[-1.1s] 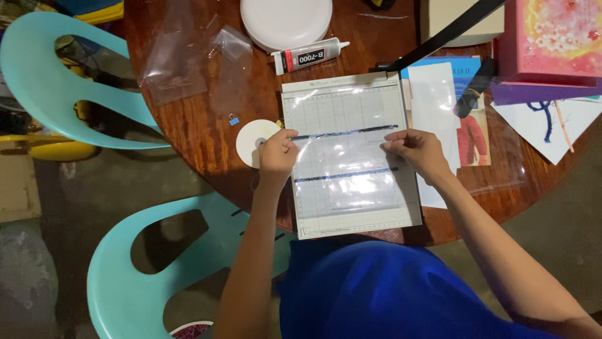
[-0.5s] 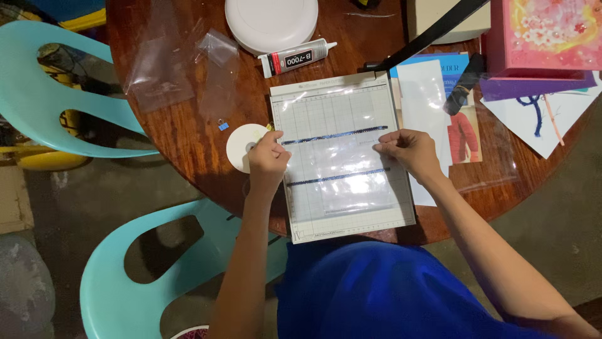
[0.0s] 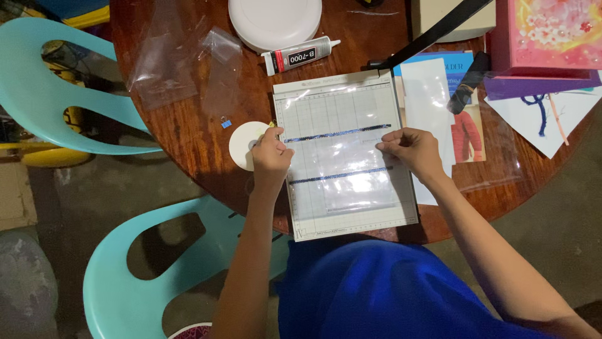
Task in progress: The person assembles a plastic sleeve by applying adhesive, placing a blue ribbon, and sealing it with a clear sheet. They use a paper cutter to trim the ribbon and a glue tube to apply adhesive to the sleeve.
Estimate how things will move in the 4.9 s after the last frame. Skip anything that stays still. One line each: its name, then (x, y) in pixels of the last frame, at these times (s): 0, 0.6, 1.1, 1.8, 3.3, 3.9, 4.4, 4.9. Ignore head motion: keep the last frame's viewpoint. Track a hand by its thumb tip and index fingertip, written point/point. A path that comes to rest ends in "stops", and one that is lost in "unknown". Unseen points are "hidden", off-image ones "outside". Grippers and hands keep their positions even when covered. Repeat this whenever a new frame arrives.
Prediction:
left hand: (291, 151)/(282, 132) (289, 151)/(277, 132) (288, 148)/(275, 132) (288, 150)/(276, 134) (289, 151)/(278, 135) (285, 149)/(277, 136) (287, 149)/(276, 135) (281, 156)/(279, 152)

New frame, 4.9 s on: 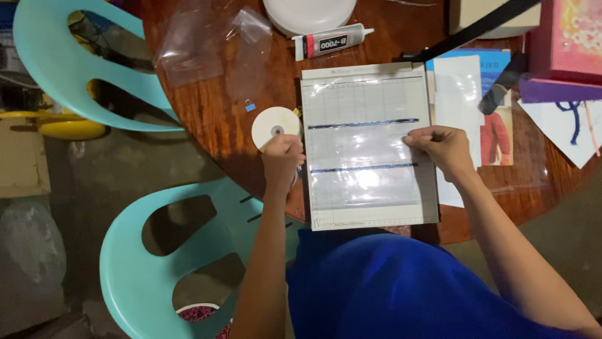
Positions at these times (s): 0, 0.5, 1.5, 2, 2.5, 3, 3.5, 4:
left hand: (299, 144)/(298, 139) (307, 150)/(303, 143) (309, 151)/(301, 143) (309, 151)/(301, 144) stops

